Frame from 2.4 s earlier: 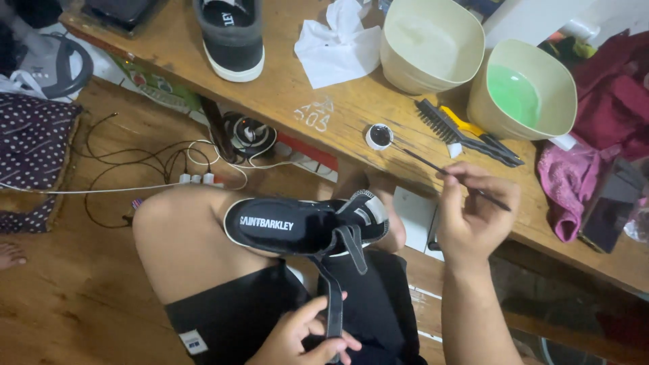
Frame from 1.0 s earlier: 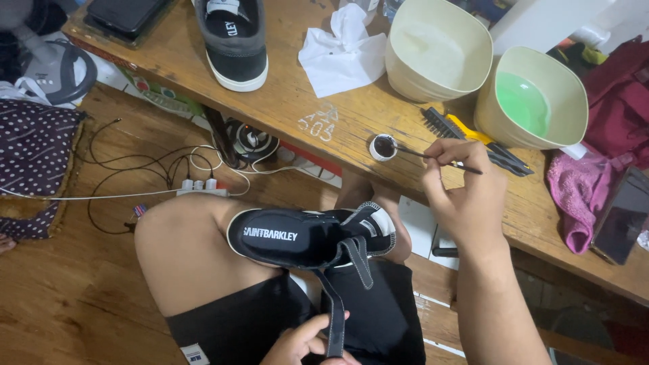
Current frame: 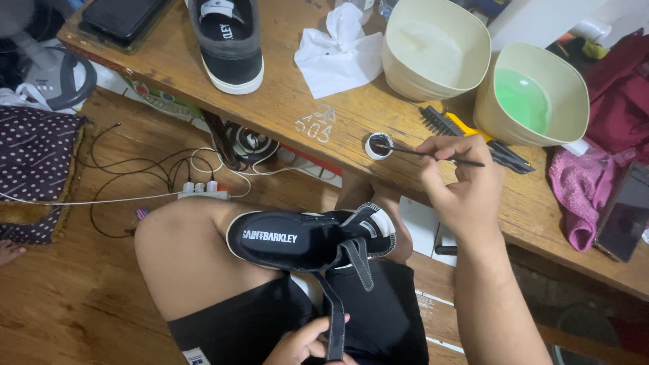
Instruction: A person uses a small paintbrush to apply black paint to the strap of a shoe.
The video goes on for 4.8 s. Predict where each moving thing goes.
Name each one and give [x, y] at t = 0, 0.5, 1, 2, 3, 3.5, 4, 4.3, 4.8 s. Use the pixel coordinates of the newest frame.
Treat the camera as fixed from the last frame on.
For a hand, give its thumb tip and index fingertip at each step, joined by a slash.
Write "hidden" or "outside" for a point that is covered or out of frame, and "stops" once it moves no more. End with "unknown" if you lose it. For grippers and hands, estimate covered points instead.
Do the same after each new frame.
thin black paintbrush: [431, 155] [430, 157] [439, 157] [446, 152] [400, 312] [399, 312] [402, 311] [405, 316] [401, 310]
right hand: [428, 159]/[443, 159] [425, 159]/[443, 161] [436, 157]/[454, 159] [437, 152]/[457, 151] [412, 309]/[428, 300] [410, 307]/[427, 304] [412, 309]/[430, 305] [413, 312]/[429, 308] [411, 307]/[427, 305]

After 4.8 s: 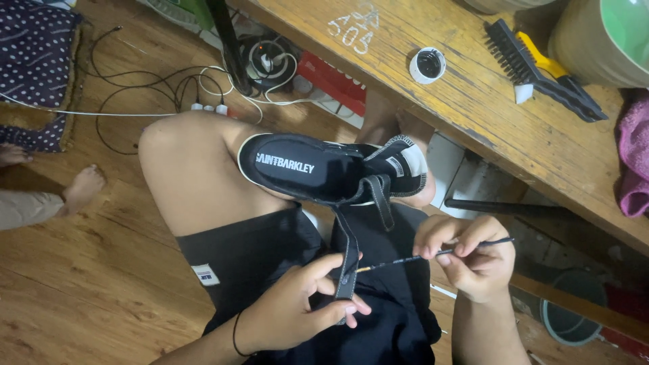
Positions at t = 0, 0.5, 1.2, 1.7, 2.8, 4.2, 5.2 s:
right hand: [442, 254]/[462, 253] [439, 252]/[460, 255] [440, 254]/[463, 255] [443, 249]/[465, 254] [449, 259]/[468, 258] [431, 252]/[454, 240] [430, 248]/[456, 239]

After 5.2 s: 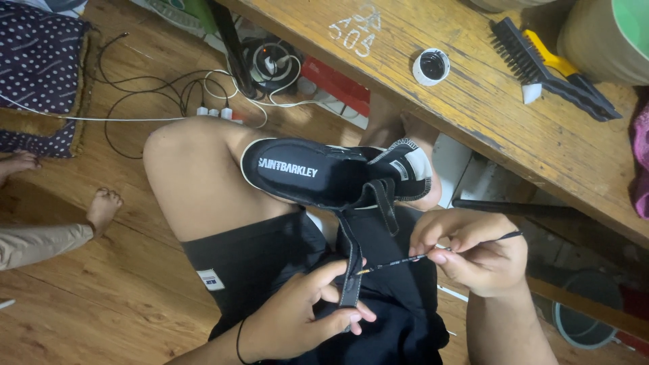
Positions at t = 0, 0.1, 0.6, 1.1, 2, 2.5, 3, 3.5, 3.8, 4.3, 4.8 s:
thin black paintbrush: [436, 253] [442, 257] [436, 250] [438, 259] [445, 268] [446, 264] [488, 271] [453, 252] [445, 260] stops
black Saint Barkley strap shoe: [335, 174] [335, 174] [334, 174] [335, 175] [335, 174] [335, 174] [335, 178] [357, 218] [343, 216] [331, 199] [330, 194]
left hand: [362, 314]/[368, 265] [362, 314]/[369, 267] [361, 316]/[369, 267] [360, 315]/[369, 267] [360, 314]/[368, 266] [361, 314]/[369, 267] [360, 306]/[368, 263] [361, 309]/[361, 262] [345, 300]/[352, 278] [333, 281]/[341, 257] [333, 281]/[340, 248]
right hand: [433, 256]/[459, 248] [439, 259]/[463, 252] [435, 251]/[460, 246] [436, 261]/[455, 256] [439, 273]/[459, 273] [438, 270]/[459, 274] [519, 253]/[524, 248] [463, 250]/[468, 255] [459, 259]/[463, 263] [453, 253]/[459, 258] [453, 262]/[461, 265]

